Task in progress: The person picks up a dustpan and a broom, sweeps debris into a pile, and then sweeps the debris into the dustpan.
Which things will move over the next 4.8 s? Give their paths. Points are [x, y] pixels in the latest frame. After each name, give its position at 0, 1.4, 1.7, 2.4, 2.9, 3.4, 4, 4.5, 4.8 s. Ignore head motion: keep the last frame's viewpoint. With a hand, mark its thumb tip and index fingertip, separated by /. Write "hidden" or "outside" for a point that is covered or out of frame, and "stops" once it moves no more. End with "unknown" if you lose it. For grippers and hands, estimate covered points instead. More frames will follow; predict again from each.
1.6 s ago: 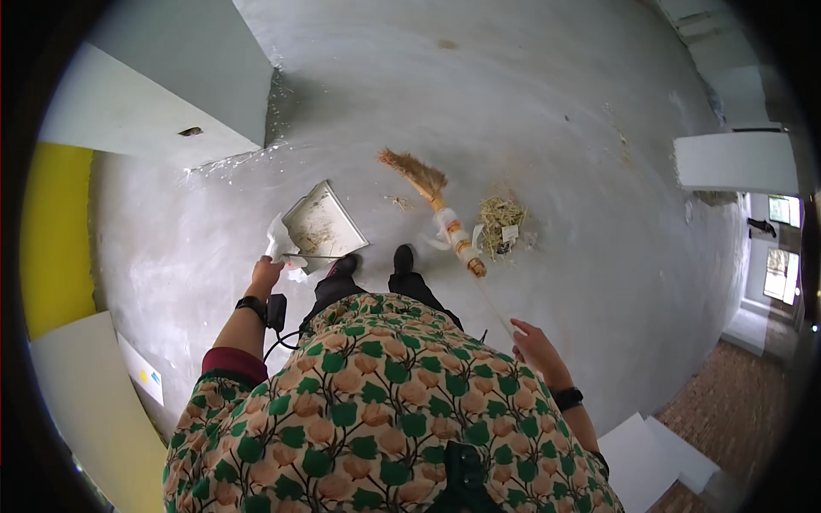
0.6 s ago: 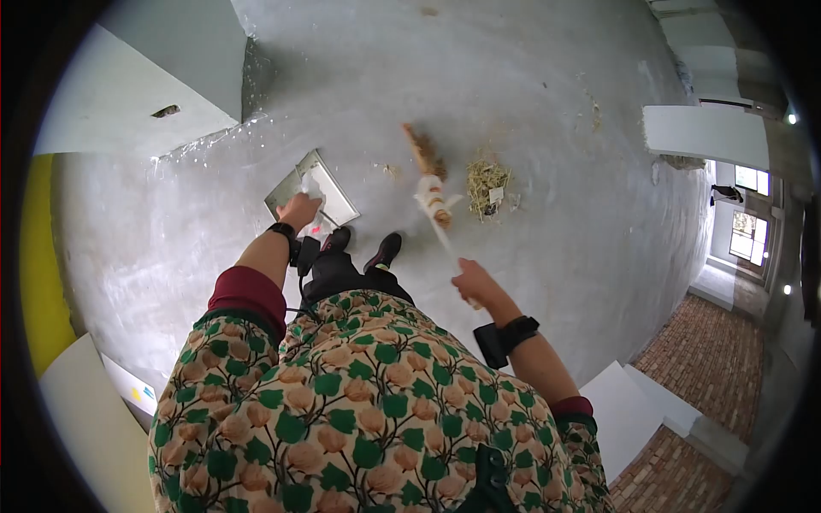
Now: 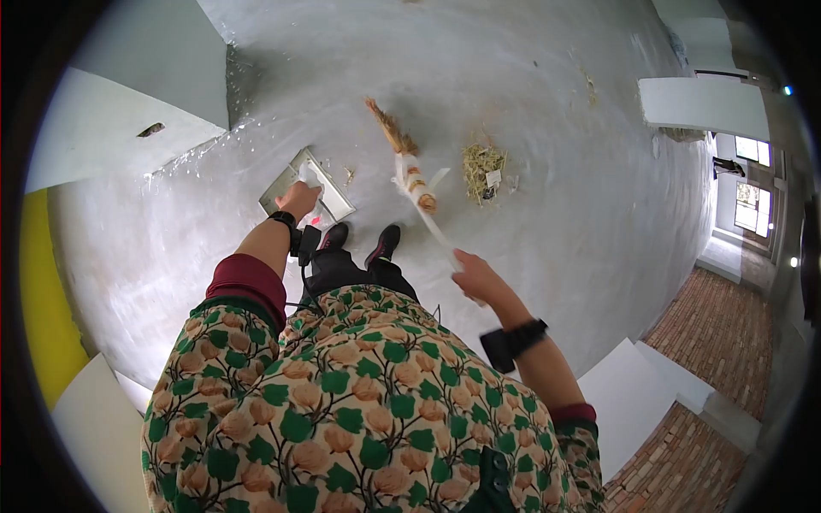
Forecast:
straw broom with white handle: [413, 182] [405, 205] [415, 204] [515, 281] [485, 280] [461, 245] [449, 227] [447, 217] [435, 211]
left hand: [319, 189]/[306, 192] [281, 229]/[270, 226] [256, 219]/[250, 223] [227, 237]/[227, 246] [244, 238]/[243, 246] [253, 228]/[251, 235] [242, 234]/[242, 239] [249, 233]/[249, 238] [254, 251]/[254, 256]
right hand: [460, 276]/[456, 258] [435, 298]/[433, 272] [446, 325]/[444, 301] [485, 335]/[485, 333] [462, 362]/[468, 348] [448, 337]/[450, 325] [454, 321]/[455, 303] [452, 304]/[451, 296] [477, 329]/[476, 311]

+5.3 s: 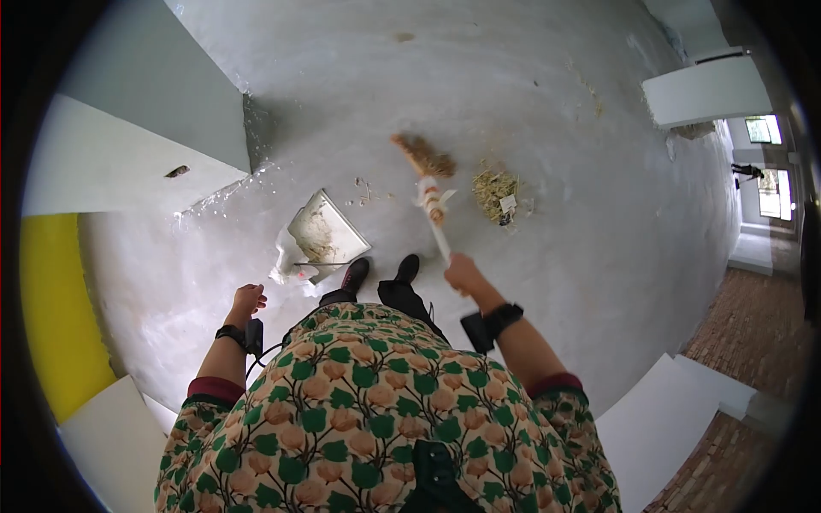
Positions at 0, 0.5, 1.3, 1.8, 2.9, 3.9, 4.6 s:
straw broom with white handle: [431, 195] [400, 191] [372, 237] [364, 256] [402, 252] [400, 251] [373, 207]
long-handled metal dustpan: [325, 235] [325, 235] [325, 235] [325, 235] [325, 235] [321, 236] [306, 252]
left hand: [261, 287]/[263, 292] [273, 281]/[275, 285] [277, 294]/[279, 299] [276, 298]/[277, 303] [279, 298]/[281, 303] [292, 269]/[282, 263] [281, 279]/[273, 274]
right hand: [449, 271]/[450, 267] [464, 274]/[459, 260] [445, 318]/[440, 299] [461, 348]/[452, 327] [486, 345]/[484, 321] [459, 346]/[456, 333] [435, 277]/[429, 261]

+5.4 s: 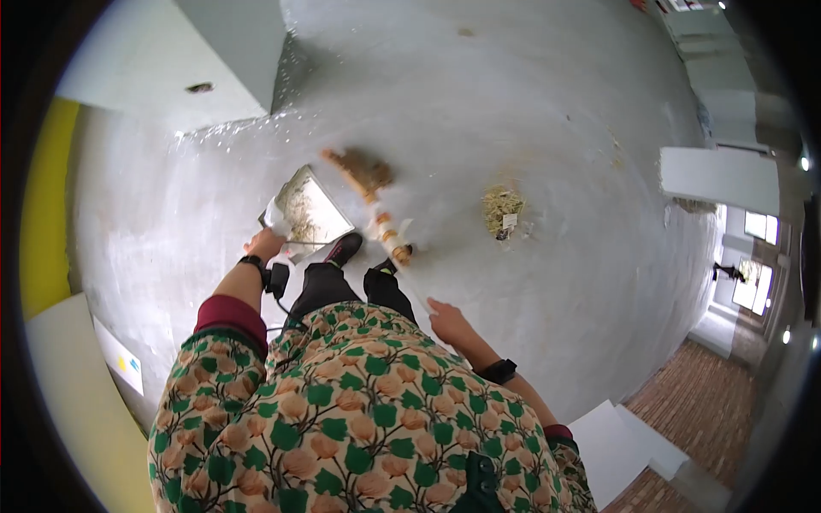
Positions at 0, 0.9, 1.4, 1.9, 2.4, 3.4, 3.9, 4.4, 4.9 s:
straw broom with white handle: [384, 224] [425, 220] [447, 204] [542, 196] [557, 184] [513, 197] [512, 195] [503, 172] [480, 187]
left hand: [283, 241]/[272, 235] [279, 235]/[270, 234] [279, 234]/[270, 239] [267, 243]/[258, 250] [297, 264]/[291, 270] [317, 267]/[316, 270] [346, 222]/[343, 225] [328, 265]/[327, 270] [329, 283]/[329, 290]
right hand: [434, 316]/[428, 299] [433, 322]/[432, 310] [440, 307]/[441, 302] [525, 274]/[521, 263] [536, 226]/[536, 227] [529, 268]/[526, 266] [521, 259]/[521, 260] [525, 244]/[521, 238] [541, 262]/[531, 253]

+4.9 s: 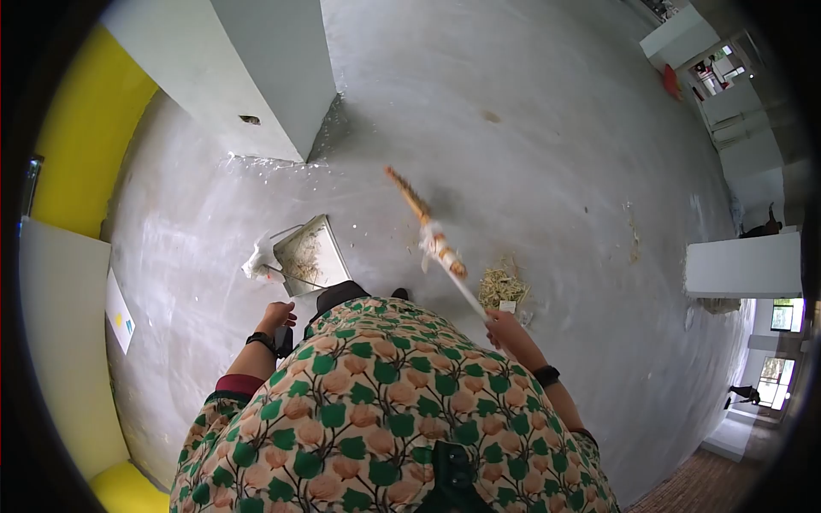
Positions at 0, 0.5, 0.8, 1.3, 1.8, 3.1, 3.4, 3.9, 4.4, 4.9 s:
straw broom with white handle: [436, 242] [403, 259] [371, 209] [364, 231] [430, 240] [372, 284] [374, 257] [316, 271] [318, 273] [355, 242]
left hand: [293, 301]/[294, 309] [278, 283]/[281, 287] [266, 313]/[268, 318] [248, 320]/[250, 325] [267, 273]/[268, 279] [273, 290]/[273, 296] [272, 289]/[273, 294] [267, 288]/[266, 292] [264, 265]/[254, 255] [265, 278]/[258, 273]
right hand: [489, 327]/[484, 318] [460, 327]/[460, 321] [434, 274]/[431, 269] [420, 297]/[419, 291] [467, 332]/[468, 325] [417, 381]/[418, 363] [438, 364]/[441, 343] [400, 356]/[397, 339] [393, 352]/[394, 338] [410, 340]/[415, 322]

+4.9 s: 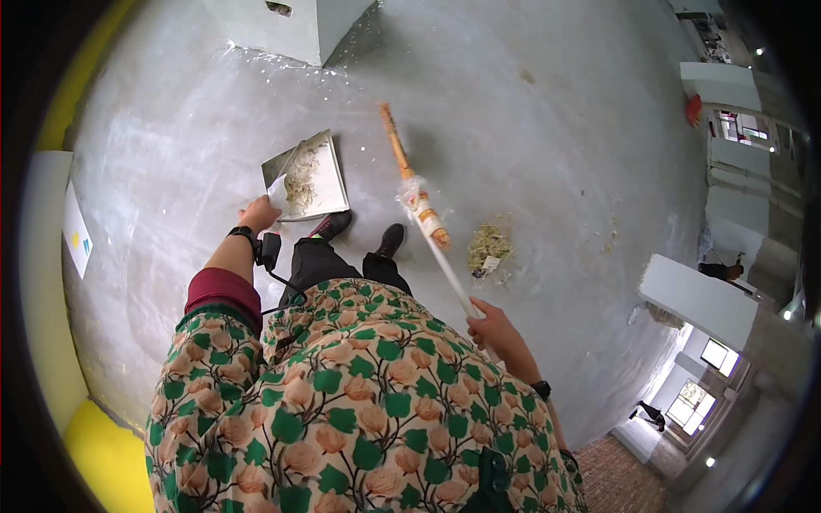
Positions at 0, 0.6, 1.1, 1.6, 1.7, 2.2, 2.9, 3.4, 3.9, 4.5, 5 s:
straw broom with white handle: [418, 201] [440, 172] [349, 211] [333, 199] [337, 194] [406, 204] [490, 292] [506, 345] [455, 381] [399, 350] [356, 317]
long-handled metal dustpan: [307, 178] [282, 196] [278, 191] [280, 193] [283, 191] [281, 196] stops
left hand: [278, 212]/[267, 203] [269, 200]/[257, 198] [272, 195]/[258, 194] [270, 200]/[257, 196] [265, 202]/[254, 198] [242, 209]/[232, 210] [220, 211]/[212, 208] [198, 278]/[194, 278] [215, 278]/[213, 274] [211, 246]/[209, 248] [210, 225]/[209, 228]
right hand: [471, 323]/[470, 300] [480, 279]/[476, 261] [451, 326]/[441, 302] [414, 301]/[404, 282] [416, 303]/[407, 283] [411, 327]/[413, 306] [448, 374]/[455, 360] [477, 366]/[475, 364] [412, 416]/[413, 414] [359, 414]/[365, 408] [340, 423]/[351, 407]

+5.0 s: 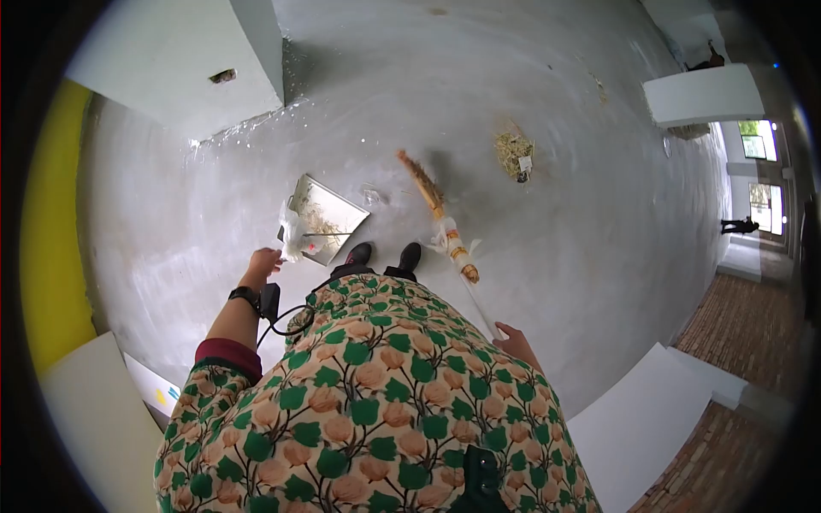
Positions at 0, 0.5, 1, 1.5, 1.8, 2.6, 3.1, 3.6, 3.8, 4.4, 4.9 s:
straw broom with white handle: [452, 236] [395, 234] [397, 202] [368, 206] [343, 228] [455, 246] [380, 221] [351, 237] [343, 215] [319, 197] [326, 185]
long-handled metal dustpan: [322, 221] [322, 221] [322, 221] [322, 221] [322, 221] [310, 233] [302, 229] [304, 232] [303, 232] [307, 235] [309, 239]
left hand: [279, 252]/[279, 258] [283, 275]/[282, 279] [286, 271]/[285, 275] [281, 282]/[281, 287] [281, 255]/[270, 254] [278, 241]/[268, 238] [283, 244]/[274, 241] [283, 244]/[274, 243] [284, 250]/[274, 251] [290, 254]/[281, 264] [291, 264]/[285, 274]
right hand: [497, 341]/[497, 323] [471, 320]/[463, 306] [462, 278]/[455, 267] [453, 284]/[442, 271] [436, 297]/[424, 285] [485, 322]/[485, 309] [469, 309]/[459, 290] [435, 295]/[422, 280] [446, 279]/[434, 261] [408, 237]/[397, 230] [412, 244]/[400, 226]

